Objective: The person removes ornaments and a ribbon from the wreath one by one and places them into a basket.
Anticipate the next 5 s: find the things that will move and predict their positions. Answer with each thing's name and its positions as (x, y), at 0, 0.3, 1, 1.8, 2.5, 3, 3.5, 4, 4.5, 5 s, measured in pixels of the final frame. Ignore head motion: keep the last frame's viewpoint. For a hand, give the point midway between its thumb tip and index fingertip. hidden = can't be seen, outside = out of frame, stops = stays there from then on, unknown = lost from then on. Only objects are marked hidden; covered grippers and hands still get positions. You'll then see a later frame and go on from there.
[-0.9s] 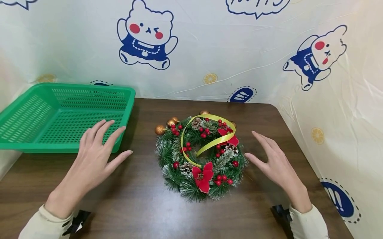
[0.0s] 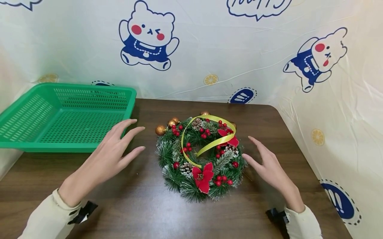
left hand: (138, 138) (141, 136) (150, 129) (155, 122) (158, 126) (157, 127) (158, 128) (160, 130) (163, 130) (163, 127)
right hand: (241, 146) (240, 147) (242, 145) (238, 150) stops

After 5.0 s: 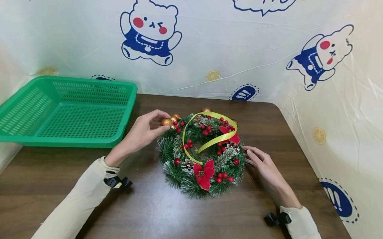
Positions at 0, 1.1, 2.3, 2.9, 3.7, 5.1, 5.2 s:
gold glitter ball ornament: (166, 123) (161, 116) (139, 101) (126, 95) (111, 92) (44, 129) (38, 132)
left hand: (164, 123) (158, 117) (135, 100) (122, 94) (106, 90) (109, 95) (110, 95)

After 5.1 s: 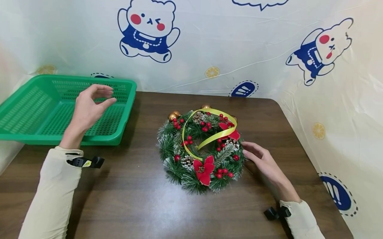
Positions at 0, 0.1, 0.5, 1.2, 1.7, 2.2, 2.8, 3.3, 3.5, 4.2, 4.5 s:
left hand: (108, 93) (109, 93) (113, 93) (136, 101) (153, 102) (165, 102) (167, 110) (169, 115) (169, 115) (168, 116) (167, 113)

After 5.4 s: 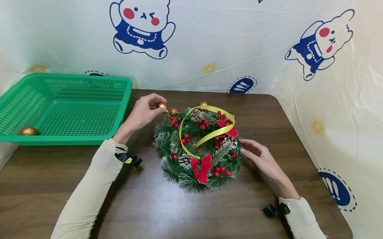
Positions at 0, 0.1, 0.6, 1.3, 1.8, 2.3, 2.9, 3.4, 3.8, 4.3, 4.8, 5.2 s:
smooth gold ball ornament: (162, 106) (162, 106) (160, 104) (163, 110) (162, 109) (157, 102) (157, 99) (143, 100) (129, 101) (109, 109) (94, 112) (79, 112)
left hand: (160, 106) (160, 105) (159, 104) (162, 110) (160, 109) (156, 103) (153, 99) (139, 98) (125, 99) (105, 108) (89, 110) (75, 111)

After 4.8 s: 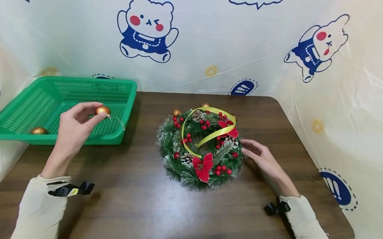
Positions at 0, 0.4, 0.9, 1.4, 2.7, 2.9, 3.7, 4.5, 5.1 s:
smooth gold ball ornament: (102, 112) (88, 112) (75, 109) (63, 109) hidden hidden hidden hidden (66, 130)
left hand: (97, 110) (84, 111) (69, 108) (58, 106) (60, 110) (59, 109) (70, 108) (90, 104) (107, 98)

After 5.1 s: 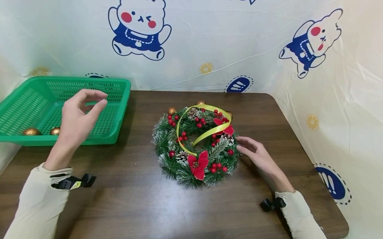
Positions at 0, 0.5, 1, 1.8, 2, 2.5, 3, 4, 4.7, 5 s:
left hand: (99, 98) (116, 92) (129, 90) (151, 90) (154, 90) (160, 93) (163, 98) (166, 107) stops

